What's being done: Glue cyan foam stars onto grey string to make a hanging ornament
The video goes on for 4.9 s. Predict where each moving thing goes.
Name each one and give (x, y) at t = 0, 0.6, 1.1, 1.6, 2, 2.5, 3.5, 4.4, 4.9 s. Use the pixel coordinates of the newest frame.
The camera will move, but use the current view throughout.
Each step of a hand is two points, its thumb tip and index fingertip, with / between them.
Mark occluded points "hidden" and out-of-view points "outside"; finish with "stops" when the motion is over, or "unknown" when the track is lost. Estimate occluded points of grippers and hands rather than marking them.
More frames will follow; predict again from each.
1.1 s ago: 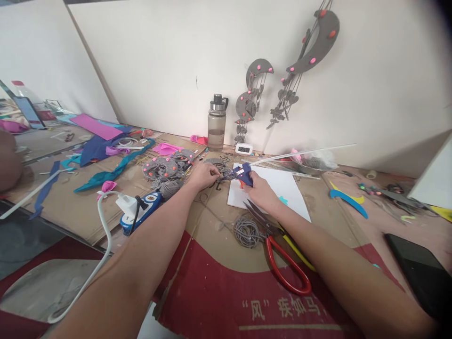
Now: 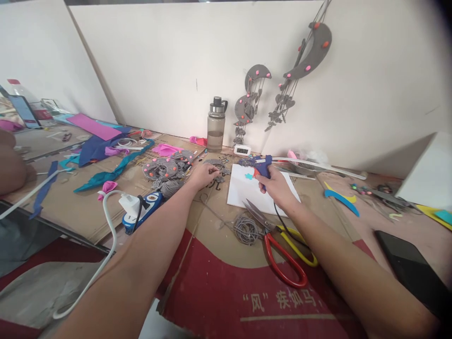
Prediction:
blue hot glue gun: (261, 165) (276, 174) (287, 181) stops
left hand: (220, 173)/(219, 174) (220, 179)/(219, 175) (217, 167)/(214, 166) (210, 159)/(213, 162) (222, 159)/(225, 170) (226, 176)/(224, 185) unknown

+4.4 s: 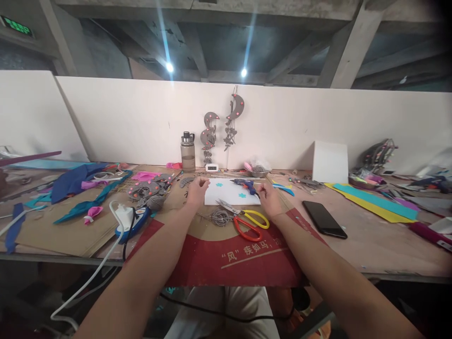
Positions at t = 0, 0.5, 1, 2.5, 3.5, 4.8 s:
left hand: (208, 182)/(209, 182) (230, 189)/(229, 194) (234, 196)/(231, 190) (237, 193)/(233, 200) (237, 200)/(234, 195) (236, 199)/(233, 195)
right hand: (263, 191)/(259, 191) (239, 195)/(237, 192) (234, 199)/(236, 199) (235, 193)/(236, 193) (238, 198)/(237, 200) (239, 199)/(238, 200)

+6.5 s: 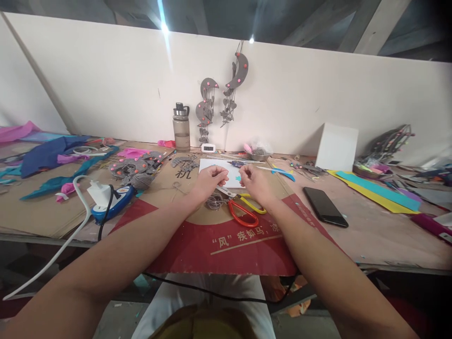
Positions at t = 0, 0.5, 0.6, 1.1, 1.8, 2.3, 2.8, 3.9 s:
red and yellow handled scissors: (236, 201) (236, 201) (236, 201) (236, 201) (236, 201) (236, 201) (236, 201) (235, 173)
cyan foam star: hidden (237, 176) (237, 176) (237, 176) (238, 180) (227, 173) (215, 169) (220, 176)
left hand: (229, 173)/(228, 175) (211, 156)/(211, 165) (205, 156)/(207, 164) (217, 167)/(216, 177) (219, 174)/(217, 183) (223, 173)/(223, 177) (217, 169)/(212, 172) (223, 181)/(220, 181)
right hand: (243, 174)/(239, 175) (239, 180)/(241, 179) (238, 182)/(241, 182) (240, 184)/(242, 185) (246, 184)/(244, 187) (233, 177)/(233, 172) (233, 177)/(231, 175) (241, 183)/(239, 169)

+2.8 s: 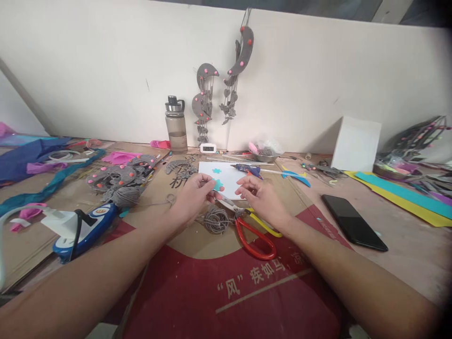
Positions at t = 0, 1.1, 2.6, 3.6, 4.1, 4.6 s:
red and yellow handled scissors: (242, 215) (242, 181) (267, 162) (306, 198) stops
cyan foam star: (218, 185) (225, 196) (219, 189) (217, 192) (215, 197) (204, 173)
loose coil of grey string: (216, 220) (216, 220) (216, 220) (215, 221) (214, 223) (208, 212)
left hand: (220, 181)/(214, 184) (229, 198)/(224, 196) (222, 191)/(215, 190) (221, 192)/(220, 192) (220, 196)/(220, 193) (204, 173)/(201, 173)
right hand: (240, 190)/(238, 187) (250, 196)/(247, 178) (267, 173)/(269, 161) (256, 179)/(251, 172) (250, 167)/(252, 172) (271, 155)/(276, 163)

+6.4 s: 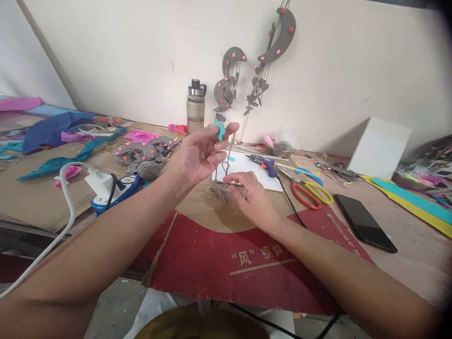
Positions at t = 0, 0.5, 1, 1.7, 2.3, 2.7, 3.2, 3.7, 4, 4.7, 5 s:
cyan foam star: (220, 130) (216, 128) (174, 111) (200, 124) (210, 147) (211, 148) (169, 120) (158, 112) (181, 120) (188, 133) (191, 138)
loose coil of grey string: (221, 191) (220, 194) (217, 185) (202, 186) (201, 187) (212, 167) (185, 142) (176, 136) (193, 147) (207, 166) (198, 158)
left hand: (220, 127)/(222, 127) (215, 126)/(215, 128) (174, 109)/(175, 115) (204, 126)/(198, 131) (211, 148)/(209, 149) (209, 148)/(209, 149) (171, 120)/(170, 123) (158, 112)/(157, 115) (184, 120)/(181, 125) unknown
right hand: (233, 189)/(223, 183) (242, 178)/(239, 180) (307, 149)/(310, 145) (252, 157)/(246, 148) (215, 187)/(206, 189) (217, 164)/(216, 168) (254, 185)/(249, 188) (219, 241)/(206, 218) (233, 183)/(231, 178) (212, 157)/(209, 159) (235, 166)/(232, 174)

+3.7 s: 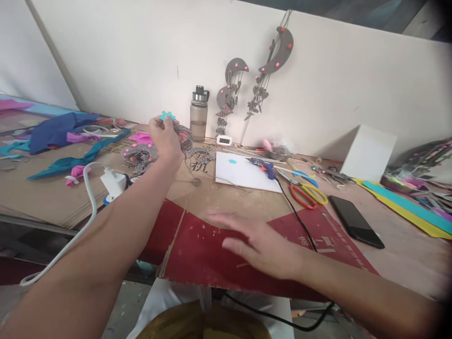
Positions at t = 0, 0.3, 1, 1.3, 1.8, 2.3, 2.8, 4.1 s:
cyan foam star: (167, 117) (189, 125) (195, 136) (197, 141) (183, 135) (182, 132) (180, 130) (179, 127)
loose coil of grey string: (183, 138) (199, 149) (212, 168) (203, 160) (194, 152) (194, 151) (191, 146) (190, 145)
left hand: (167, 116)/(166, 119) (192, 124)/(189, 128) unknown
right hand: (228, 235)/(215, 215) (236, 183)/(234, 179) (217, 159)/(214, 161) (240, 168)/(236, 175) (229, 209)/(239, 191) (229, 203)/(236, 191) (206, 226)/(194, 206) (194, 277)/(180, 227)

